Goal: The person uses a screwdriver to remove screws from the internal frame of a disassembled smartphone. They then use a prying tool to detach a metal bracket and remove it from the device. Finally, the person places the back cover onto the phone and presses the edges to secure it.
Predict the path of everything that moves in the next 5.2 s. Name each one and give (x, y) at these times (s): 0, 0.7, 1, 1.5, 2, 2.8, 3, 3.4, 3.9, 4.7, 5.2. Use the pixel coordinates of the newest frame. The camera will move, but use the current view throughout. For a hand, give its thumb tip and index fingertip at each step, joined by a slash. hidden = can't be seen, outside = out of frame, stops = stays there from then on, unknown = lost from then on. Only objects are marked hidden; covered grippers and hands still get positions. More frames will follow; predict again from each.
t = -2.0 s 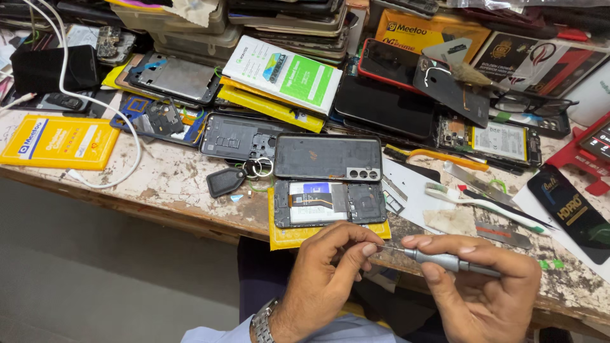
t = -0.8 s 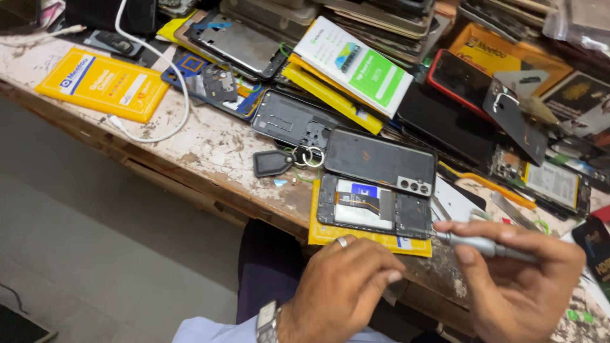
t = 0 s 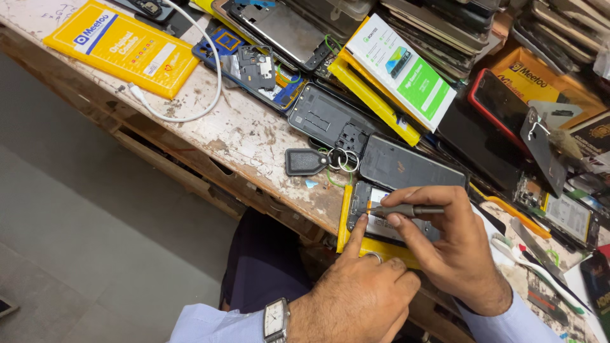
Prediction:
silver precision screwdriver: (404, 210) (401, 212) (400, 213) (397, 221) (379, 211) hidden hidden hidden hidden hidden (518, 303)
left hand: (399, 306)/(392, 292) (399, 306)/(393, 292) (398, 304)/(392, 292) (399, 306)/(398, 285) (401, 302)/(406, 278) (400, 301)/(395, 290) (400, 303)/(397, 284) (397, 303)/(397, 281) (399, 303)/(412, 266) (398, 298)/(396, 284) (419, 266)/(430, 260)
right hand: (394, 221)/(412, 196) (393, 221)/(408, 198) (392, 222)/(409, 201) (391, 230)/(400, 209) (370, 234)/(372, 205) (375, 209)/(409, 204) (378, 211)/(395, 198) (385, 201)/(400, 197) (370, 207)/(363, 182) (379, 202)/(362, 182) (513, 310)/(555, 296)

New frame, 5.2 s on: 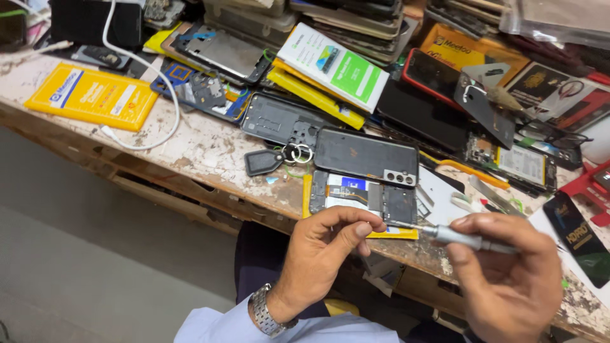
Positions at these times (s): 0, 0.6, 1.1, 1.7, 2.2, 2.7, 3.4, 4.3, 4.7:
silver precision screwdriver: (456, 237) (440, 254) (436, 253) (432, 254) (422, 254) (444, 265) (441, 274) (458, 276) (443, 265)
left hand: (366, 226)/(377, 220) (375, 231)/(390, 227) (373, 228)/(393, 225) (368, 222)/(391, 222) (363, 227)/(381, 226) (365, 241)/(369, 234) (354, 243)/(364, 237) (374, 236)/(376, 226) (379, 228)/(389, 221)
right hand: (453, 245)/(482, 223) (435, 261)/(471, 245) (432, 263)/(467, 254) (427, 260)/(457, 256) (420, 269)/(452, 272) (436, 277)/(475, 282) (430, 288)/(471, 294) (451, 283)/(497, 291) (437, 274)/(479, 280)

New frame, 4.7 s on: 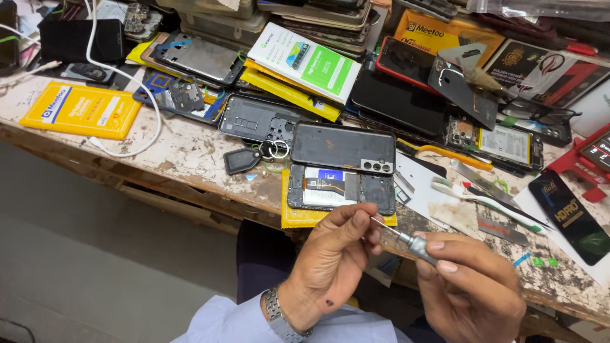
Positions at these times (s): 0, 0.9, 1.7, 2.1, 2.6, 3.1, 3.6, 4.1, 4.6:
silver precision screwdriver: (421, 249) (419, 252) (413, 264) (416, 260) (545, 214) (437, 171) (349, 156) (294, 162) (297, 167)
left hand: (359, 216)/(370, 209) (362, 220)/(372, 216) (361, 236)/(370, 232) (368, 244)/(379, 233) (324, 217)/(328, 202) (312, 202)/(286, 164) (312, 205)/(279, 160) (312, 213)/(270, 160) (311, 213)/(267, 159)
right hand: (417, 258)/(455, 260) (413, 262)/(449, 261) (406, 272)/(445, 276) (412, 267)/(452, 270) (543, 222)/(580, 221) (437, 179)/(459, 153) (353, 165)/(358, 142) (320, 173)/(278, 124) (310, 179)/(293, 160)

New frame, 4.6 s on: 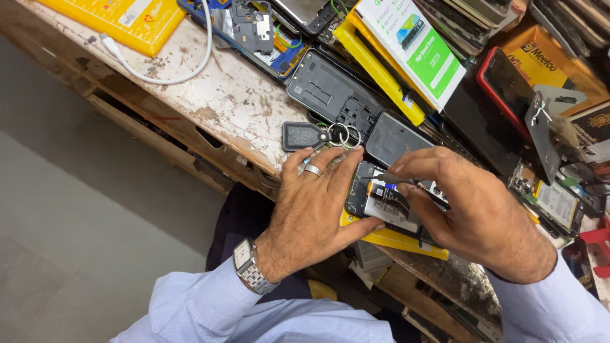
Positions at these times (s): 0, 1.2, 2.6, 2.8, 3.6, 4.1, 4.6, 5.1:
silver precision screwdriver: (398, 178) (398, 179) (390, 175) (392, 176) (513, 219) (603, 251) (506, 295) (513, 288)
left hand: (380, 227)/(356, 150) (381, 227)/(354, 150) (378, 228)/(352, 154) (380, 227)/(354, 155) (376, 233)/(358, 163) (376, 229)/(363, 156) (447, 285)/(469, 269) (442, 266)/(446, 254)
right hand: (404, 195)/(404, 171) (412, 200)/(407, 176) (397, 189)/(386, 157) (396, 191)/(391, 162) (395, 197)/(398, 167) (582, 251)/outside (496, 296)/(518, 291) (500, 287)/(525, 284)

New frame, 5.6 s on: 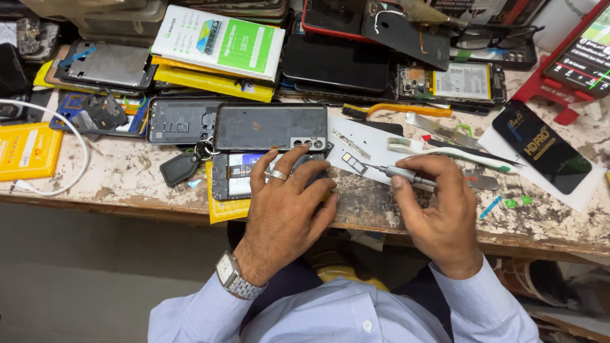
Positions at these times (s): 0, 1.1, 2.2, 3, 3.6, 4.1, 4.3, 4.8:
silver precision screwdriver: (402, 173) (405, 189) (406, 201) (398, 200) (347, 164) (228, 157) (197, 170) (194, 174)
left hand: (335, 199)/(329, 186) (339, 193)/(348, 179) (345, 191)/(345, 188) (347, 195)/(350, 185) (222, 229)/(208, 224) (267, 262)/(252, 252) (286, 263)/(266, 251) (295, 261)/(276, 251)
right hand: (398, 178)/(411, 163) (404, 191)/(422, 174) (403, 209)/(424, 192) (398, 211)/(420, 195) (357, 174)/(366, 138) (245, 166)/(218, 142) (215, 175)/(182, 158) (215, 179)/(181, 165)

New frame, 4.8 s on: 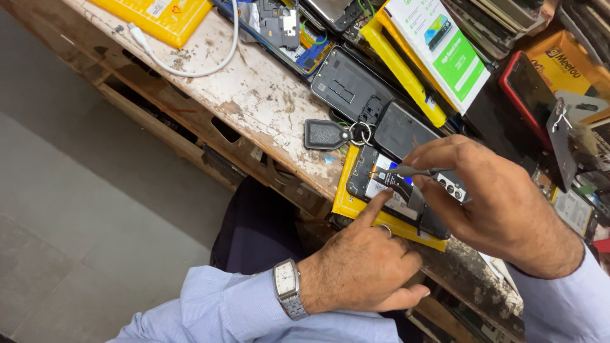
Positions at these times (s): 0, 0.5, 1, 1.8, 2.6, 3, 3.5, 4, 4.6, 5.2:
silver precision screwdriver: (412, 171) (397, 158) (386, 157) (381, 139) (388, 138) (472, 156) (594, 181) (510, 289) (504, 319) (494, 318)
left hand: (422, 300)/(389, 272) (422, 300)/(389, 273) (423, 303)/(392, 275) (426, 297)/(403, 267) (421, 296)/(402, 268) (418, 293)/(405, 266) (428, 288)/(408, 265) (462, 304)/(447, 288) (448, 284)/(457, 273) (433, 277)/(441, 275)
right hand: (421, 186)/(424, 159) (407, 173)/(407, 148) (397, 173)/(394, 151) (392, 162)/(381, 143) (379, 162)/(372, 128) (379, 161)/(377, 132) (578, 190)/outside (498, 289)/(528, 286) (500, 322)/(545, 323) (485, 322)/(530, 321)

